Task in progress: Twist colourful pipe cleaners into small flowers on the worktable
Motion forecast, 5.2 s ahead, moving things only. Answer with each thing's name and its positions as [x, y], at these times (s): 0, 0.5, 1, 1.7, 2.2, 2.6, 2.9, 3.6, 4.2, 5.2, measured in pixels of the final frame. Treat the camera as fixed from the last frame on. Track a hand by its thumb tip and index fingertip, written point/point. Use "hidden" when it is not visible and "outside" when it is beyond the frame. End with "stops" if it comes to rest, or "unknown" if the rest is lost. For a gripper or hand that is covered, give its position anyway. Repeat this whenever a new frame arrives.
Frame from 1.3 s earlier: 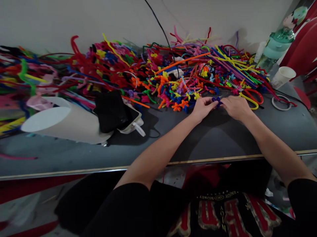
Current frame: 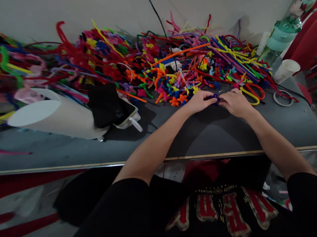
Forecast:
purple pipe cleaner flower: [216, 98] [217, 100] [225, 87] [216, 100] [215, 102] [217, 97] [216, 99] [215, 107] [217, 96] [217, 97]
left hand: [218, 100]/[217, 102] [219, 102]/[218, 104] [219, 88]/[218, 86] [220, 100]/[215, 104] [221, 103]/[215, 107] [220, 92]/[217, 98] [222, 99]/[215, 106] [220, 109]/[214, 112] [219, 96]/[217, 99] [217, 97]/[216, 98]
right hand: [219, 102]/[218, 101] [219, 101]/[219, 104] [229, 92]/[226, 93] [220, 102]/[218, 104] [219, 106]/[221, 110] [219, 101]/[221, 105] [218, 102]/[219, 103] [218, 108]/[219, 112] [221, 96]/[218, 94] [218, 102]/[215, 103]

